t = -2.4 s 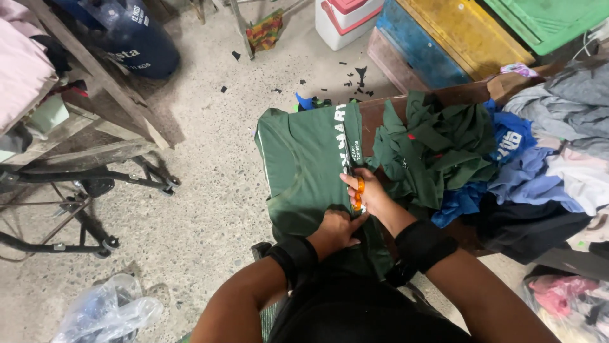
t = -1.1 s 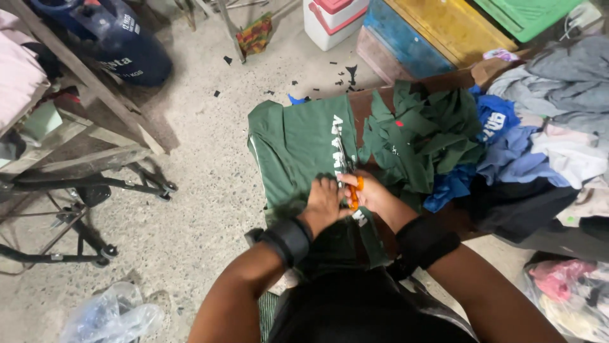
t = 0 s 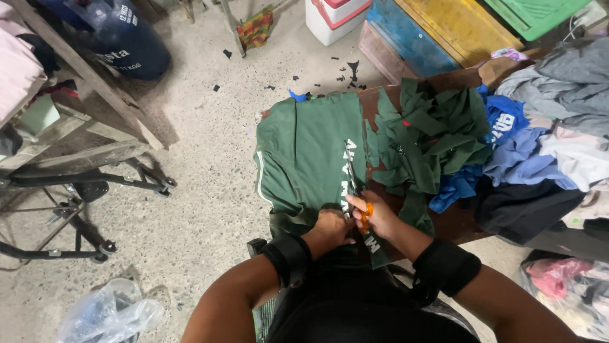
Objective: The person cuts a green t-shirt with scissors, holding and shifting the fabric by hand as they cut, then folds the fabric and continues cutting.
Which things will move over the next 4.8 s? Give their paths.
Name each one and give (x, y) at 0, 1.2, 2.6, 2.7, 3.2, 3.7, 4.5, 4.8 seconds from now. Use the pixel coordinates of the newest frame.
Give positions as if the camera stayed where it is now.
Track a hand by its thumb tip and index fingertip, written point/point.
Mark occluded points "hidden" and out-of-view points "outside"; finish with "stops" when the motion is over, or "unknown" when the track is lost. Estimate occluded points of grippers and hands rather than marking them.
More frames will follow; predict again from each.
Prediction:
orange-handled scissors: (358, 192) (353, 188) (350, 210) (351, 211) (353, 207) (355, 202) (353, 206) (353, 206)
left hand: (353, 244)/(350, 224) (353, 262)/(368, 236) (299, 180)/(284, 165) (294, 180)/(281, 167) (284, 170)/(267, 164) (279, 159)/(270, 163) (287, 159)/(281, 160) (286, 161)/(275, 156)
right hand: (347, 196)/(355, 204) (343, 195)/(350, 193) (354, 235)/(359, 211) (354, 236)/(363, 210) (356, 232)/(365, 205) (363, 232)/(364, 204) (287, 105)/(290, 92) (287, 98)/(291, 96)

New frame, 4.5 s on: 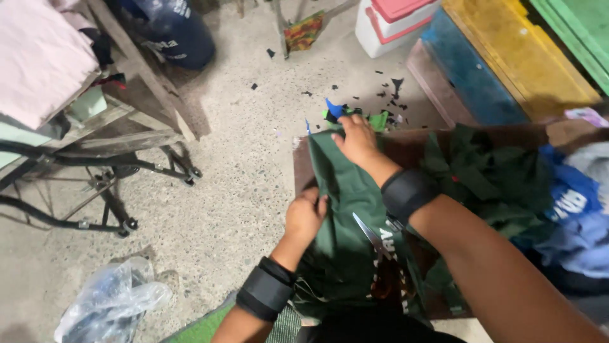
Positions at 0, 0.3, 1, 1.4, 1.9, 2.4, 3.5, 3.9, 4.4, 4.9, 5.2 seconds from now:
green t-shirt with white lettering: (349, 221) (349, 214) (348, 217) (346, 210) (346, 206) (370, 221) (354, 217) (357, 217) (350, 213) stops
left hand: (324, 197)/(317, 195) (323, 200)/(313, 191) (316, 197)/(310, 191) (318, 202)/(313, 197) (316, 198)/(306, 193) (359, 224)/(353, 213) (342, 225)/(352, 189) (338, 236)/(352, 201) (329, 152)/(319, 138) (327, 141)/(327, 137) (322, 138)/(314, 135)
right hand: (334, 136)/(339, 122) (333, 122)/(337, 121) (352, 115)/(351, 108) (327, 120)/(337, 118) (341, 100)/(342, 95) (436, 134)/(438, 129) (397, 160)/(409, 162) (410, 120)/(413, 119) (386, 147)/(392, 137) (367, 156)/(379, 141) (384, 138)/(389, 136)

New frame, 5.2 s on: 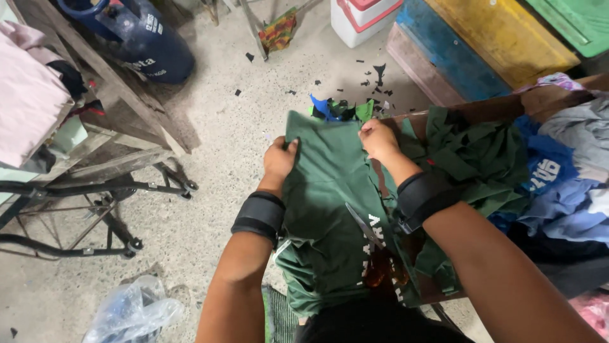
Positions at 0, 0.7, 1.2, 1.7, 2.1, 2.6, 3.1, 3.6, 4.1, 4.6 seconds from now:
orange-handled scissors: (375, 243) (375, 243) (375, 243) (374, 232) (382, 235) (376, 233) (374, 235) (373, 233) (373, 230) (372, 223)
left hand: (296, 142)/(289, 140) (297, 165)/(298, 142) (308, 186)/(307, 154) (341, 226)/(353, 186) (339, 232)/(352, 189) (361, 277)/(372, 248) (370, 268)/(370, 244) (372, 263)/(367, 249) (376, 270)/(371, 259) (376, 274)/(372, 263)
right hand: (357, 132)/(362, 129) (365, 143)/(371, 141) (353, 159)/(352, 138) (375, 271)/(378, 259) (388, 272)/(395, 266) (383, 263)/(382, 248) (379, 257)/(376, 259) (377, 254)/(373, 255) (374, 249)/(375, 250) (371, 241)/(374, 246)

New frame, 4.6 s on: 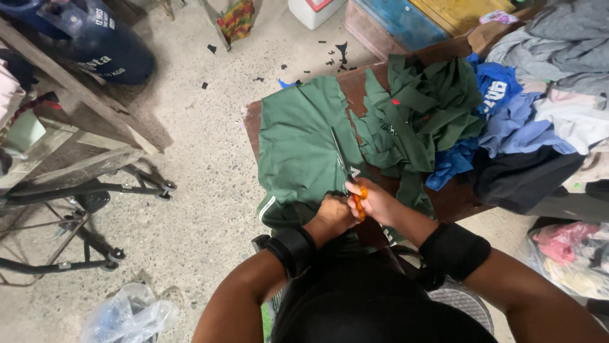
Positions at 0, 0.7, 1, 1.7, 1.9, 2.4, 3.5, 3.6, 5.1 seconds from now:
orange-handled scissors: (349, 177) (343, 166) (344, 166) (344, 188) (343, 190) (346, 191) (345, 181) stops
left hand: (358, 222)/(353, 214) (343, 227)/(347, 211) (313, 208)/(316, 198) (319, 109)/(322, 88) (322, 107)/(320, 91) (320, 86)/(318, 81) (331, 193)/(335, 174) (336, 204)/(342, 174) (342, 203)/(341, 171)
right hand: (348, 184)/(351, 190) (343, 176)/(343, 177) (348, 177)/(344, 177) (347, 199)/(344, 187) (347, 201)/(343, 190) (346, 202)/(344, 190) (348, 194)/(345, 185) (349, 188)/(345, 181) (347, 185)/(345, 187)

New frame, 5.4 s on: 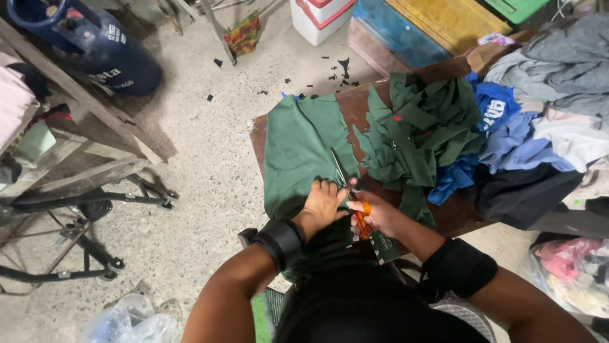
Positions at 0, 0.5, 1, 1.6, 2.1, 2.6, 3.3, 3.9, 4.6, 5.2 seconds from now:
orange-handled scissors: (350, 194) (346, 189) (344, 183) (342, 174) (335, 164) (330, 155) (327, 151) (328, 148) (329, 152) (340, 163)
left hand: (347, 213)/(347, 183) (346, 207)/(346, 175) (345, 209)/(343, 185) (349, 212)/(340, 195) (351, 212)/(340, 196) (350, 214)/(340, 194) (341, 203)/(348, 186) (347, 218)/(355, 197) (349, 218)/(356, 196) (352, 212)/(352, 207)
right hand: (350, 201)/(346, 199) (346, 198)/(347, 197) (345, 190)/(344, 194) (340, 179)/(341, 180) (335, 166)/(337, 168) (329, 159)/(333, 166) (323, 150)/(327, 153) (322, 152)/(328, 151) (325, 159)/(329, 165) (340, 167)/(336, 172)

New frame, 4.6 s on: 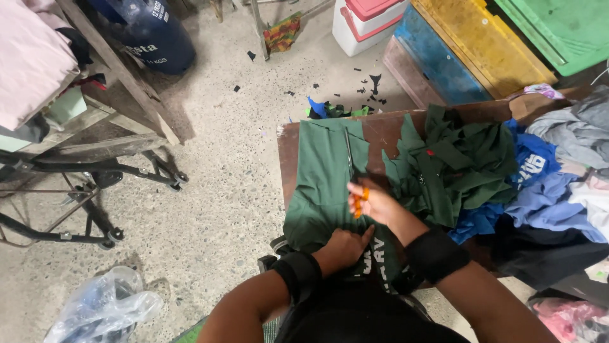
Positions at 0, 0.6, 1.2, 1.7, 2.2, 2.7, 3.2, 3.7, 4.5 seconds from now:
orange-handled scissors: (354, 178) (364, 191) (360, 185) (363, 186) (366, 198) (364, 191) stops
left hand: (362, 246)/(373, 226) (366, 241)/(366, 236) (342, 181)/(340, 151) (350, 206)/(359, 180) (359, 202)/(358, 180) (329, 173)/(339, 166) (346, 149)/(346, 143) (331, 145)/(331, 144) (350, 158)/(365, 131)
right hand: (350, 184)/(351, 191) (364, 196)/(358, 199) (358, 192)/(355, 195) (361, 190)/(359, 195) (365, 200)/(359, 205) (363, 201)/(357, 199) (360, 204)/(361, 195) (357, 206)/(361, 197) (361, 202)/(358, 196)

